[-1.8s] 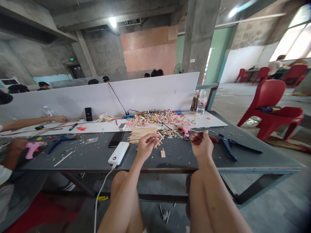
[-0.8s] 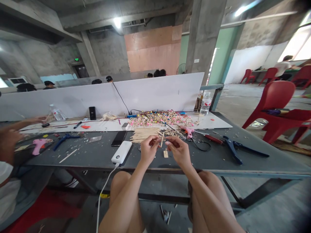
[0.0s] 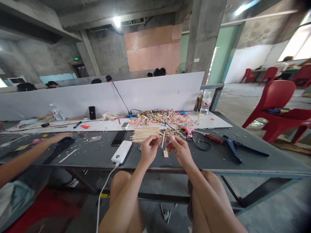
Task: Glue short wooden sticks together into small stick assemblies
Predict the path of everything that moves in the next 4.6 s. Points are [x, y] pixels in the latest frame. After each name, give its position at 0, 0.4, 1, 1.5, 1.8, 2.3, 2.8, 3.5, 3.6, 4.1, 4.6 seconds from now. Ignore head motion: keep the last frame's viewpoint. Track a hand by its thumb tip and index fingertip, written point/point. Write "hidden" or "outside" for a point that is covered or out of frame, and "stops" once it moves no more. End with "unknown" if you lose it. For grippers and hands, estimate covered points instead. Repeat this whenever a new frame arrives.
right hand: [171, 138]/[166, 136] [169, 139]/[167, 140] [171, 138]/[172, 140] [171, 140]/[175, 140] [173, 140]/[174, 138] [169, 138]/[168, 139] [166, 141]/[165, 138] [165, 145]/[164, 141] [165, 145]/[164, 141] [168, 142]/[166, 137] [169, 141]/[167, 138]

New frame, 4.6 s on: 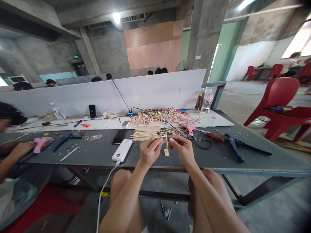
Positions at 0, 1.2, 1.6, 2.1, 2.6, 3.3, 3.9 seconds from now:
right hand: [169, 139]/[168, 137] [172, 138]/[170, 135] [168, 143]/[167, 137] [172, 137]/[169, 136] [172, 138]/[169, 137] [171, 143]/[170, 137] [173, 136]/[172, 141]

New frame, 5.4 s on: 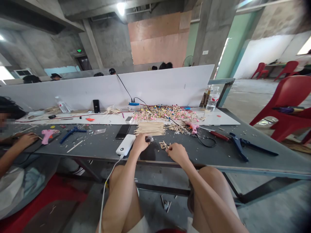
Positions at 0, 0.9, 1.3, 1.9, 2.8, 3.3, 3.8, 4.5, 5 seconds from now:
small clear plastic bag of dark parts: [149, 138] [156, 137] [156, 138] [159, 139] [160, 141] [159, 142] [160, 143] [163, 141] [158, 139]
left hand: [148, 143]/[149, 138] [161, 141]/[159, 136] [161, 143]/[159, 138] [163, 144]/[164, 139] [164, 145]/[163, 140] [163, 145]/[163, 141] [164, 149]/[162, 148] [167, 145]/[164, 146] [166, 143]/[162, 142]
right hand: [167, 150]/[167, 153] [170, 142]/[169, 142] [174, 143]/[171, 144] [167, 138]/[166, 138] [164, 143]/[163, 138] [164, 143]/[164, 143] [164, 144]/[162, 142] [182, 130]/[179, 133] [178, 131]/[173, 134]

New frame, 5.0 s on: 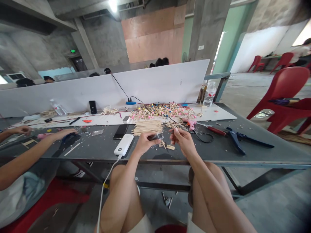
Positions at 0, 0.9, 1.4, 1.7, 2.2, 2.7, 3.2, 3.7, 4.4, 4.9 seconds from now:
left hand: [163, 141]/[158, 140] [163, 142]/[160, 138] [163, 140]/[160, 136] [164, 139]/[159, 136] [163, 139]/[159, 136] [163, 139]/[158, 136] [162, 138]/[158, 135] [162, 138]/[158, 136] [158, 138]/[157, 133] [157, 137]/[156, 131]
right hand: [174, 129]/[169, 132] [163, 139]/[162, 137] [175, 129]/[175, 132] [175, 129]/[170, 130] [173, 130]/[174, 135] [173, 130]/[175, 133] [171, 134]/[171, 131] [171, 132]/[172, 135] [163, 141]/[158, 134] [172, 134]/[167, 133]

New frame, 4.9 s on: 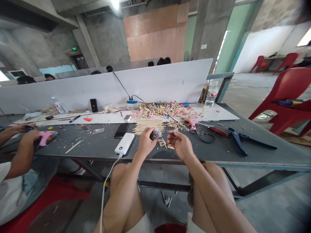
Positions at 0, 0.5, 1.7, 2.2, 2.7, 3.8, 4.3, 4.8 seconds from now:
left hand: [158, 136]/[157, 130] [157, 139]/[159, 133] [163, 138]/[162, 139] [162, 138]/[162, 139] [162, 136]/[162, 135] [165, 139]/[165, 134] stops
right hand: [174, 133]/[169, 132] [169, 136]/[167, 135] [166, 134]/[167, 139] [165, 135]/[165, 139] [164, 138]/[161, 135] [164, 139]/[162, 136] [164, 139]/[164, 134] [165, 136]/[164, 139]

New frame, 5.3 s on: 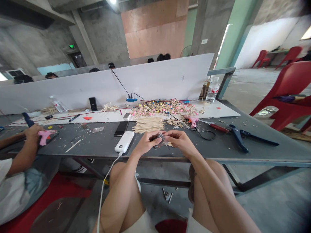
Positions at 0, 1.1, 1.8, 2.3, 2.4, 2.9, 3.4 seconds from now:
left hand: [163, 139]/[166, 134] [165, 141]/[164, 128] [161, 140]/[167, 130] [161, 139]/[166, 129] [161, 139]/[166, 130] [162, 139]/[159, 131] [162, 135]/[161, 134]

